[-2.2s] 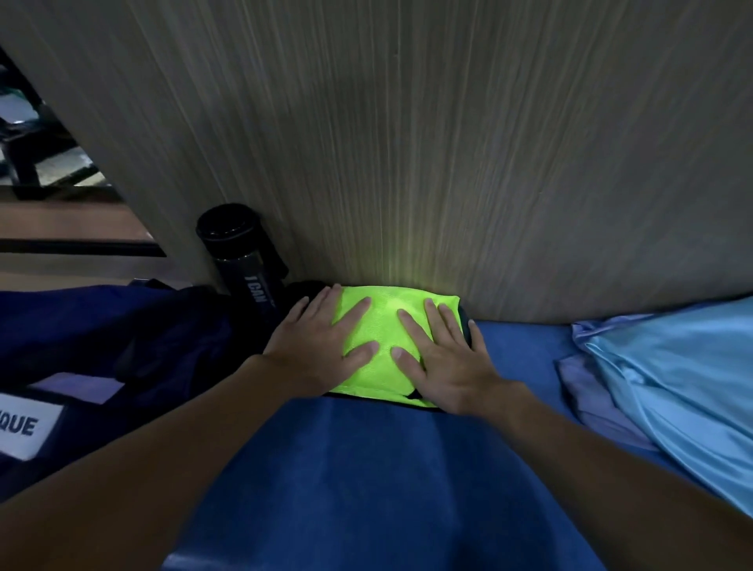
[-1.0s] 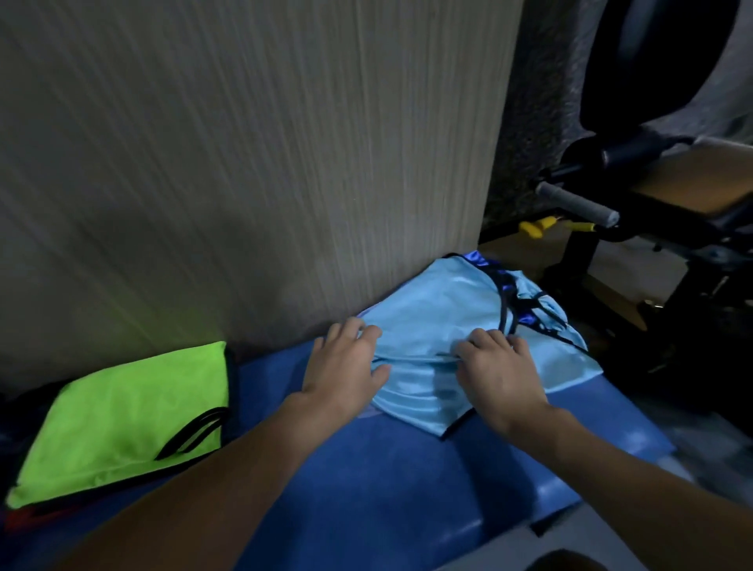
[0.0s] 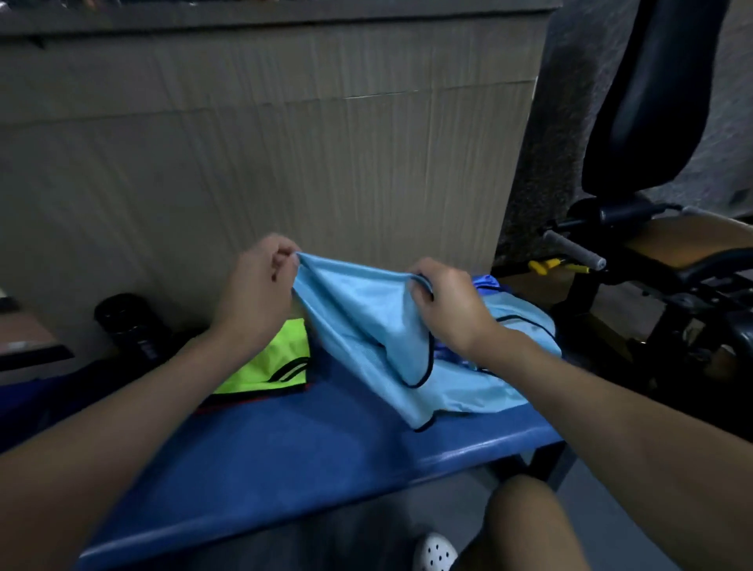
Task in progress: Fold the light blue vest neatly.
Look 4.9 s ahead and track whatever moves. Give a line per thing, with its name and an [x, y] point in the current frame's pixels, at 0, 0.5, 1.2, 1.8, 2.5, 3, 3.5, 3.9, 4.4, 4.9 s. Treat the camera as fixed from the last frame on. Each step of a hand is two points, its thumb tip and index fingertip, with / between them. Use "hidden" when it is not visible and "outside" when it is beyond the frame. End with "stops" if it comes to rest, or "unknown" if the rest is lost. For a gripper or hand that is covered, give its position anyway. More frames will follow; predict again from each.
light blue vest with black trim: [400, 347] [393, 408] [409, 421] [368, 445] [379, 429] [388, 430] [422, 400] [365, 425] [371, 447] [340, 494]
left hand: [292, 256]/[299, 259] [292, 348]/[304, 346] [379, 406]/[373, 398] [353, 356]/[352, 348] [340, 407]/[333, 395] [368, 339]/[368, 338] [375, 364]/[370, 370] [336, 265]/[332, 272] [315, 326]/[306, 333] [344, 303]/[338, 292]
right hand: [416, 279]/[410, 282] [379, 359]/[390, 375] [465, 371]/[462, 371] [374, 390]/[385, 371] [392, 300]/[396, 314] [377, 339]/[381, 342] [407, 268]/[413, 279] [341, 308]/[346, 287] [401, 264]/[396, 268] [343, 319]/[351, 316]

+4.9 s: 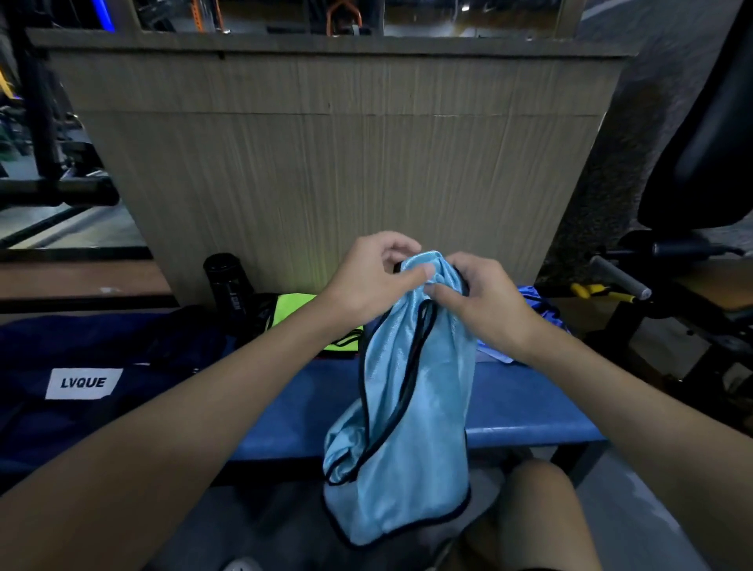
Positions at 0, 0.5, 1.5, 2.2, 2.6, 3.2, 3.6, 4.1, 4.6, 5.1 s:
light blue vest with black trim: [412, 400] [409, 406] [405, 425] [407, 419] [412, 416] [392, 411] [398, 407] [358, 409] [332, 412] [337, 404]
left hand: [427, 272]/[421, 264] [421, 254]/[412, 269] [396, 264]/[398, 257] [387, 296]/[380, 258] [385, 301]/[382, 287] [370, 289]/[378, 262] [372, 265]/[362, 276] [366, 242]/[350, 258] [342, 234]/[325, 252] [324, 230]/[311, 246]
right hand: [424, 283]/[429, 283] [415, 290]/[430, 266] [428, 267]/[438, 297] [431, 255]/[418, 269] [429, 254]/[413, 266] [430, 255]/[426, 270] [419, 251]/[412, 267] [366, 292]/[402, 303] [364, 290]/[362, 307] [364, 290]/[376, 254]

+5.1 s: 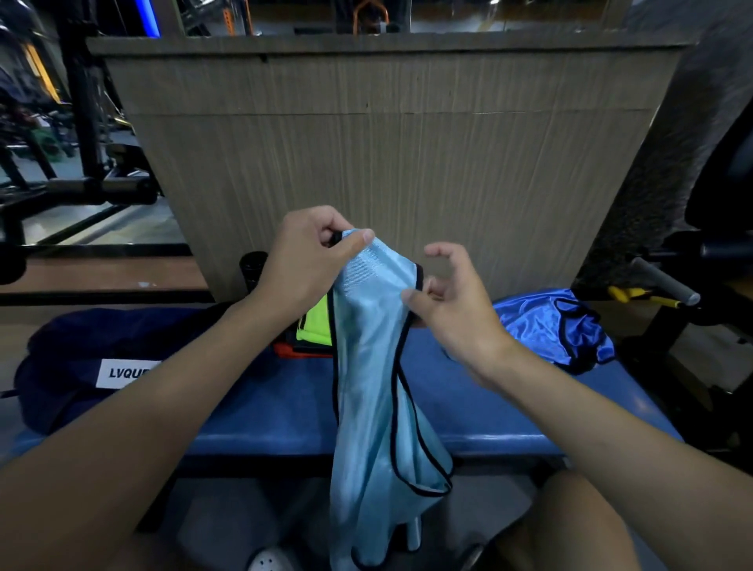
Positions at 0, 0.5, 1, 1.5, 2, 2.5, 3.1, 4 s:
light blue vest with black trim: [379, 406] [413, 420] [387, 404] [356, 404] [406, 413] [400, 406] [375, 408] [391, 413]
left hand: [369, 231]/[354, 246] [404, 317]/[395, 291] [369, 240]/[366, 251] [361, 232]/[355, 246] [373, 292]/[366, 282] [347, 265]/[355, 269] [343, 254]/[350, 247] [381, 318]/[383, 301]
right hand: [406, 292]/[419, 255] [425, 257]/[431, 238] [400, 333]/[415, 284] [374, 324]/[388, 342] [405, 263]/[405, 286] [433, 264]/[426, 260] [419, 268]/[414, 267] [404, 285]/[393, 269]

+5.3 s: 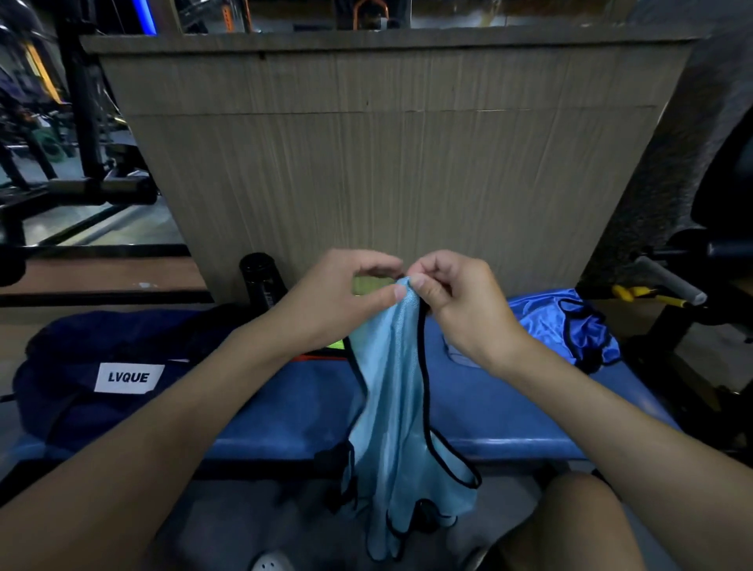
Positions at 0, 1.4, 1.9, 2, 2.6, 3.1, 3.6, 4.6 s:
light blue vest with black trim: [397, 424] [379, 410] [404, 436] [410, 437] [390, 401] [396, 424] [407, 420] [376, 419]
left hand: [409, 293]/[405, 272] [351, 232]/[384, 242] [415, 341]/[417, 302] [410, 337]/[410, 331] [345, 266]/[351, 265] [346, 264]/[365, 273] [412, 342]/[396, 308] [351, 286]/[376, 283]
right hand: [409, 275]/[407, 285] [391, 364]/[416, 378] [406, 335]/[413, 352] [408, 332]/[418, 349] [442, 370]/[475, 384] [432, 338]/[417, 328] [436, 333]/[396, 286] [430, 306]/[431, 320]

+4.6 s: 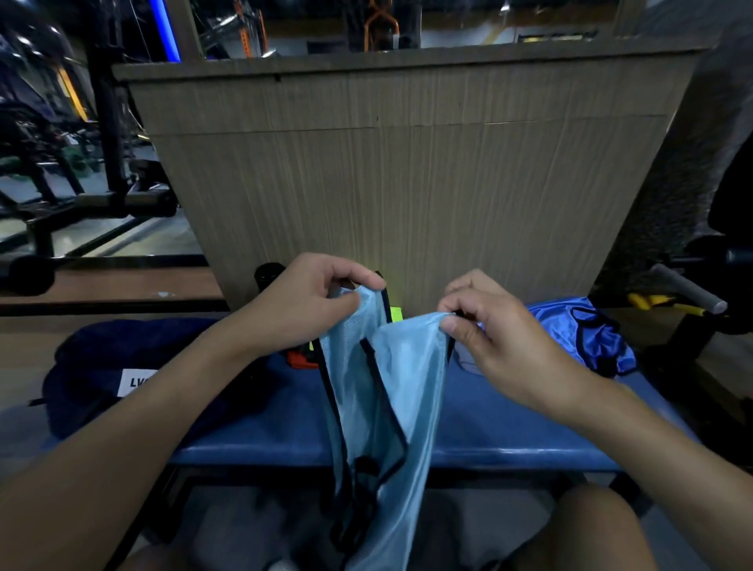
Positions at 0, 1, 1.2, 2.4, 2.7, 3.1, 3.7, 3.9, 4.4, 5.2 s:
light blue vest with black trim: [386, 424] [410, 424] [404, 422] [398, 437] [397, 429] [426, 415] [429, 423] [425, 422] [451, 417] [425, 413]
left hand: [362, 295]/[386, 292] [361, 308]/[364, 308] [362, 294]/[364, 292] [355, 317]/[376, 316] [354, 310]/[368, 304] [369, 319]/[370, 294] [395, 310]/[399, 289] [423, 347]/[407, 292] [426, 345]/[424, 296] [386, 297]/[393, 287]
right hand: [438, 315]/[439, 328] [450, 298]/[445, 311] [446, 313]/[444, 323] [410, 325]/[400, 332] [427, 309]/[420, 320] [431, 321]/[429, 326] [457, 314]/[455, 321] [454, 301]/[449, 304] [459, 276]/[458, 287] [466, 278]/[453, 271]

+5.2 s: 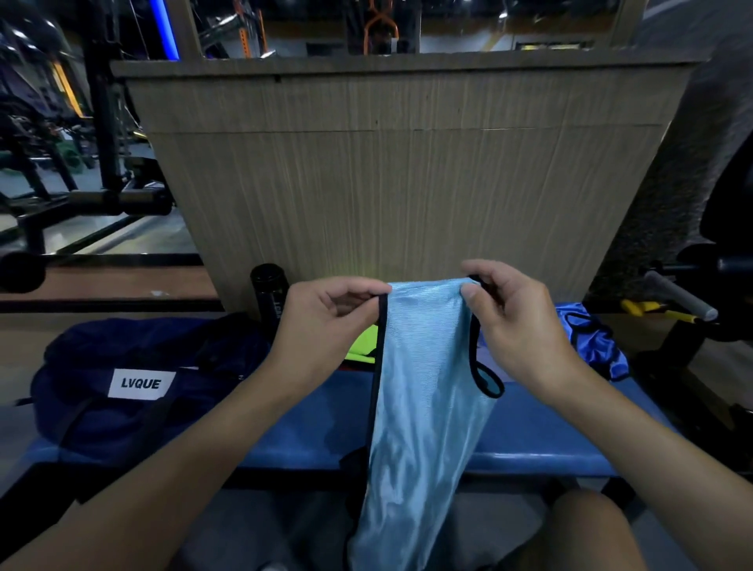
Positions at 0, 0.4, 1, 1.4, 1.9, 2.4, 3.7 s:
light blue vest with black trim: [421, 418] [410, 422] [439, 422] [403, 415] [405, 427] [460, 425] [491, 362]
left hand: [383, 300]/[391, 291] [384, 289]/[390, 279] [392, 307]/[389, 309] [404, 289]/[398, 274] [411, 324]/[414, 295] [425, 352]/[435, 360] [529, 315]/[527, 307]
right hand: [463, 283]/[450, 276] [459, 287]/[458, 302] [453, 289]/[455, 297] [460, 298]/[459, 287] [418, 282]/[426, 296] [467, 249]/[461, 262] [582, 316]/[587, 319]

